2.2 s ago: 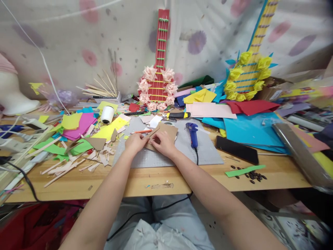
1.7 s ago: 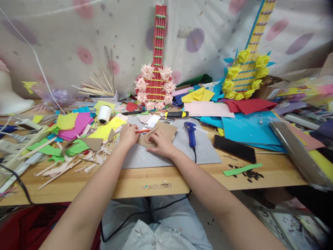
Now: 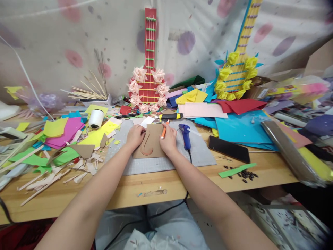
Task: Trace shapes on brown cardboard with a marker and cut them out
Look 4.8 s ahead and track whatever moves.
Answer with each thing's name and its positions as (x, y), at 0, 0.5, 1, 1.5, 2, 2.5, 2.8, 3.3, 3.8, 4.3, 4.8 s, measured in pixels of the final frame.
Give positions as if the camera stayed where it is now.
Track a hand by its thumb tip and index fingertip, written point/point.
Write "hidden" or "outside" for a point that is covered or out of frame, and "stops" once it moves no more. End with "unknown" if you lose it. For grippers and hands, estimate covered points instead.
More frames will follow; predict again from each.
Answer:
orange marker: (164, 131) (165, 131) (165, 133) (159, 132) (156, 137) (154, 138) (153, 135) (165, 130) (164, 129) (169, 126) (170, 126)
white paper scrap: (147, 122) (147, 122) (147, 122) (144, 127) (125, 115) (109, 126) (101, 132) stops
white-handled scissors: (138, 119) (137, 117) (122, 124) stops
left hand: (145, 132)/(145, 133) (130, 122)/(129, 120) (114, 128)/(111, 127) (137, 131)/(135, 126) (122, 121)/(121, 122) (116, 129)/(115, 127) (148, 143)/(145, 138) (150, 155)/(151, 141) (149, 155)/(149, 143) stops
right hand: (163, 136)/(162, 125) (164, 136)/(162, 126) (164, 137)/(163, 128) (155, 137)/(156, 128) (151, 142)/(151, 132) (147, 144)/(150, 132) (148, 138)/(151, 130) (159, 127)/(158, 126) (163, 124)/(157, 126) (165, 123)/(163, 124) (167, 123)/(165, 123)

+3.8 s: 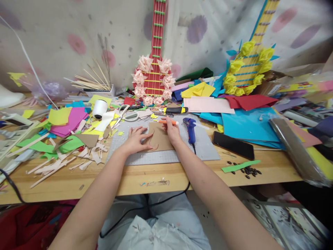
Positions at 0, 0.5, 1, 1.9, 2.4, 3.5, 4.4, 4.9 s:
orange marker: (169, 122) (174, 119) (175, 119) (162, 127) (162, 126) (167, 122) (162, 125) (158, 129)
right hand: (168, 117)/(161, 119) (169, 115)/(167, 116) (171, 116)/(170, 116) (156, 126)/(155, 123) (156, 126)/(155, 124) (162, 119)/(161, 120) (157, 123)/(156, 122) (152, 129)/(154, 135)

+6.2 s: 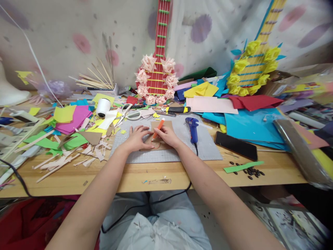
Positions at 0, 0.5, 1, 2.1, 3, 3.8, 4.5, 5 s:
orange marker: (159, 129) (162, 126) (165, 123) (164, 124) (161, 121) (163, 132) (160, 132) (156, 129)
right hand: (154, 129)/(154, 133) (158, 125)/(157, 130) (161, 122)/(161, 124) (160, 122)/(159, 124) (155, 120)/(154, 120) (157, 133)/(157, 135) (155, 132)/(159, 139) (151, 132)/(156, 138)

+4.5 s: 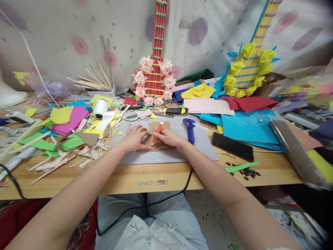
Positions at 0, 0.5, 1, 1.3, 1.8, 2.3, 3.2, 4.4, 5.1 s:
orange marker: (157, 133) (153, 130) (159, 130) (161, 130) (159, 126) stops
left hand: (151, 149)/(150, 136) (151, 148)/(151, 135) (151, 149)/(151, 136) (151, 148)/(150, 136) (151, 142)/(150, 131) (151, 141)/(149, 129) (151, 141)/(148, 130) (156, 140)/(150, 130) (155, 140)/(150, 130)

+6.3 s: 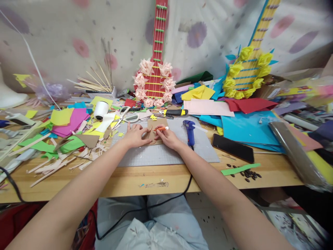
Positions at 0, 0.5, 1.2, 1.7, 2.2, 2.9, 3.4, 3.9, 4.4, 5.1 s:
orange marker: (162, 128) (164, 126) (163, 127) (164, 127) (163, 129) (162, 139) (165, 137) (167, 130) (162, 129) (150, 114)
right hand: (156, 131)/(155, 131) (160, 126)/(160, 130) (159, 128)/(159, 132) (160, 128)/(159, 130) (159, 129)/(160, 133) (157, 142)/(155, 142) (160, 140)/(158, 140) (162, 132)/(162, 133) (157, 130)/(155, 128) (147, 113)/(149, 117)

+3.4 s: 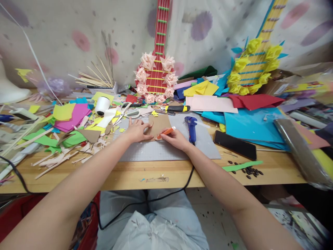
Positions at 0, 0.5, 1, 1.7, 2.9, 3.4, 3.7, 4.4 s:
orange marker: (166, 133) (168, 126) (163, 124) (152, 110) (146, 116) (149, 104) (154, 106) (155, 113)
right hand: (161, 135)/(159, 136) (163, 128)/(163, 129) (158, 125)/(156, 124) (148, 109)/(151, 113) (142, 117)/(144, 120) (147, 108)/(150, 108) (150, 105)/(151, 109) (152, 112)/(152, 114)

